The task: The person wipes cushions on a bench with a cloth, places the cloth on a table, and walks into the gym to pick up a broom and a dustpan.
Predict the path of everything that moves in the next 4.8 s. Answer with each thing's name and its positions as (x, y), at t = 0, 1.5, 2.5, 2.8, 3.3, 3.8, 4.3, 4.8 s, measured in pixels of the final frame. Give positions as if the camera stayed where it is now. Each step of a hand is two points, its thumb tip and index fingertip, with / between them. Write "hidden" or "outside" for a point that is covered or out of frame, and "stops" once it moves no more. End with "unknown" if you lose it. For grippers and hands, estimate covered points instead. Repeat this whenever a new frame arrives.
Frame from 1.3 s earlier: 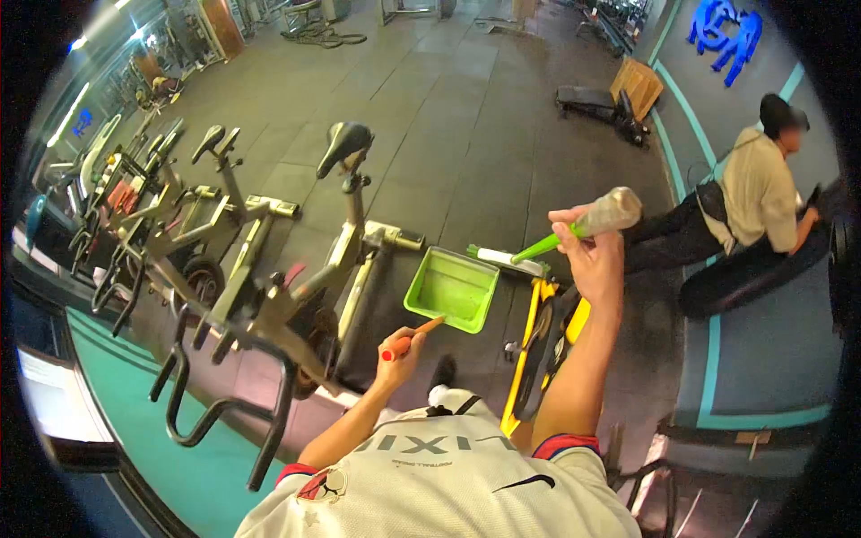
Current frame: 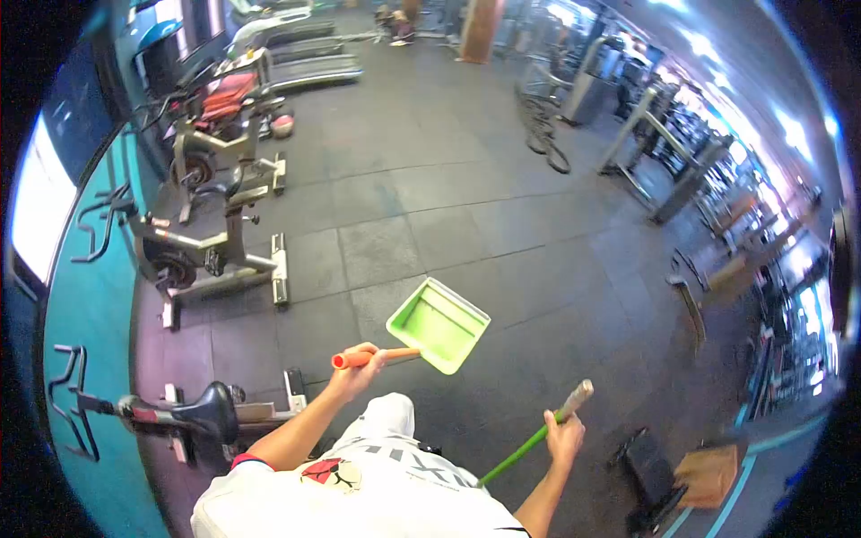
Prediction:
green dustpan with orange handle: (435, 331) (502, 79) (484, 44) (494, 41) (500, 36) (522, 38) (535, 41) (563, 47)
green broom with white head: (518, 453) (541, 72) (512, 43) (513, 42) (516, 36) (532, 36) (549, 42) (569, 48)
left hand: (384, 356)/(382, 361) (483, 75)/(482, 78) (475, 41)/(474, 44) (481, 36)/(480, 38) (490, 33)/(490, 34) (511, 33)/(510, 35) (526, 37)/(525, 38) (555, 42)/(554, 43)
right hand: (547, 415)/(558, 416) (547, 69)/(550, 73) (517, 43)/(519, 44) (514, 42)/(515, 42) (517, 34)/(518, 36) (532, 36)/(533, 37) (553, 41)/(553, 42) (572, 48)/(572, 49)

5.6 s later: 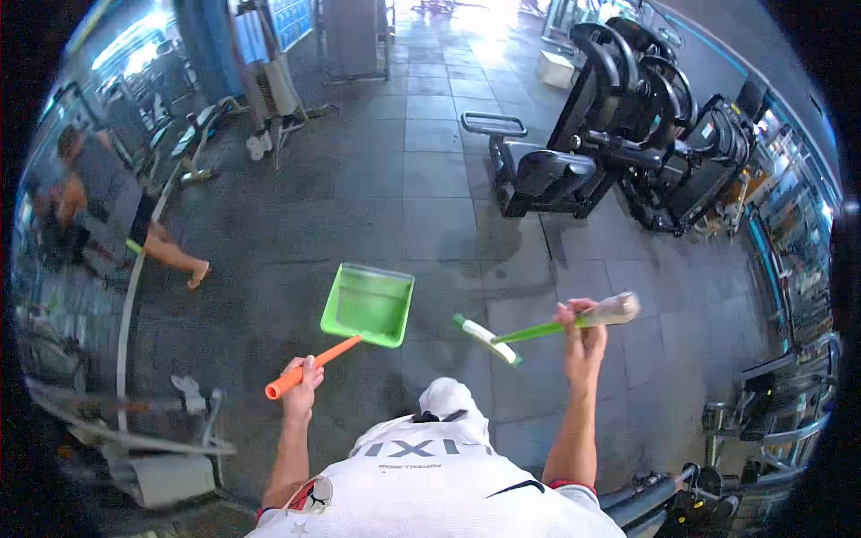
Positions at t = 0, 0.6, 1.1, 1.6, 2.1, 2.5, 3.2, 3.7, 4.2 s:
green dustpan with orange handle: (366, 311) (389, 102) (401, 47) (413, 29) (424, 18) (431, 8) outside stops
green broom with white head: (534, 332) (445, 25) outside outside outside outside outside outside outside
left hand: (308, 360)/(310, 365) (332, 115)/(333, 122) (366, 46)/(366, 51) (386, 26)/(386, 30) (403, 14)/(403, 16) (411, 3)/(410, 5) outside outside outside
right hand: (566, 313)/(573, 306) (468, 9)/(473, 11) outside outside outside outside outside outside outside

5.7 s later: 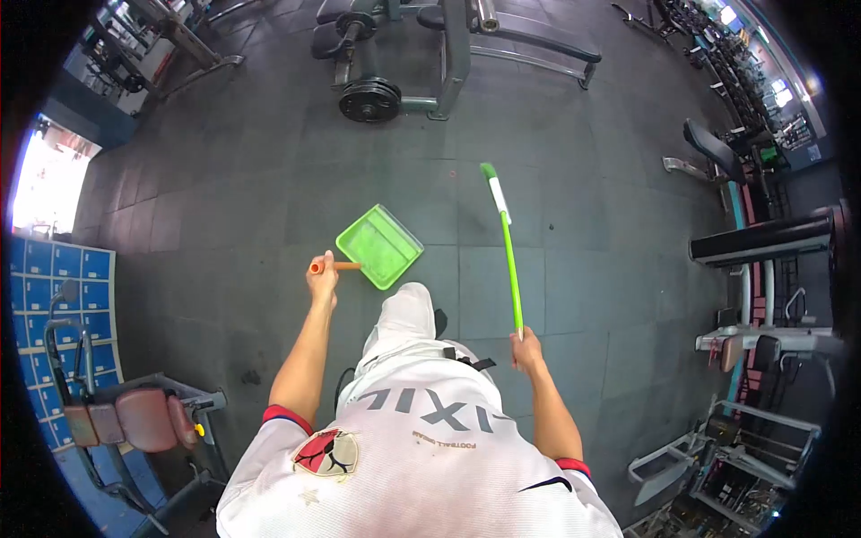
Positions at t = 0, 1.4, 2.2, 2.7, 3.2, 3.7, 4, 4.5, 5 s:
green dustpan with orange handle: (377, 250) (396, 138) (400, 138) (402, 144) (447, 145) (604, 224) (677, 258) (701, 278) (698, 277)
green broom with white head: (513, 269) (436, 105) (465, 112) (473, 141) (546, 182) (657, 342) (690, 359) (719, 348) (713, 321)
left hand: (330, 252)/(331, 262) (370, 158)/(373, 164) (374, 152)/(377, 158) (375, 149)/(375, 156) (396, 151)/(395, 158) (573, 179)/(565, 188) (665, 224)/(659, 232) (699, 265)/(695, 269) (699, 270)/(693, 271)
right hand: (512, 334)/(514, 333) (483, 116)/(474, 110) (504, 124)/(503, 129) (501, 163)/(503, 168) (572, 238)/(568, 243) (633, 386)/(631, 383) (671, 390)/(669, 389) (713, 374)/(710, 375) (717, 354)/(716, 354)

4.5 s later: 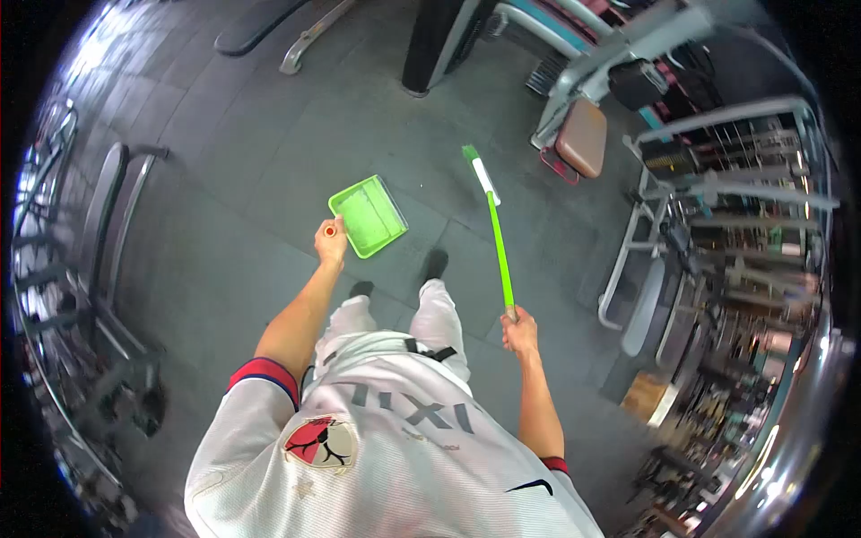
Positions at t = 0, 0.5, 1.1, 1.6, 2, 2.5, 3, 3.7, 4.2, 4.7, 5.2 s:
green dustpan with orange handle: (365, 218) (381, 195) (305, 411) (254, 529) outside outside outside outside outside outside outside
green broom with white head: (500, 252) (466, 209) (359, 302) (248, 475) outside outside outside outside outside outside outside
left hand: (340, 216)/(341, 227) (365, 194)/(363, 203) (328, 489)/(329, 481) outside outside outside outside outside outside outside outside
right hand: (505, 316)/(506, 311) (515, 246)/(514, 247) (398, 322)/(401, 321) (265, 479)/(266, 476) outside outside outside outside outside outside outside

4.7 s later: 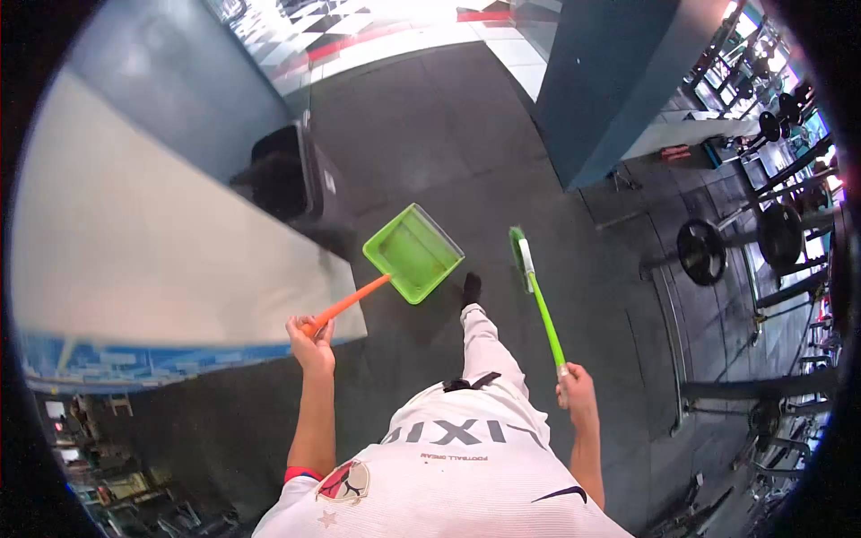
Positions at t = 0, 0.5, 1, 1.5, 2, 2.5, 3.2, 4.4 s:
green dustpan with orange handle: (409, 257) (380, 51) outside outside outside outside outside outside
green broom with white head: (545, 317) (487, 52) outside outside outside outside outside outside
left hand: (289, 317)/(306, 324) (296, 95)/(311, 94) outside outside outside outside outside outside
right hand: (562, 369)/(561, 366) (512, 56)/(511, 64) outside outside outside outside outside outside

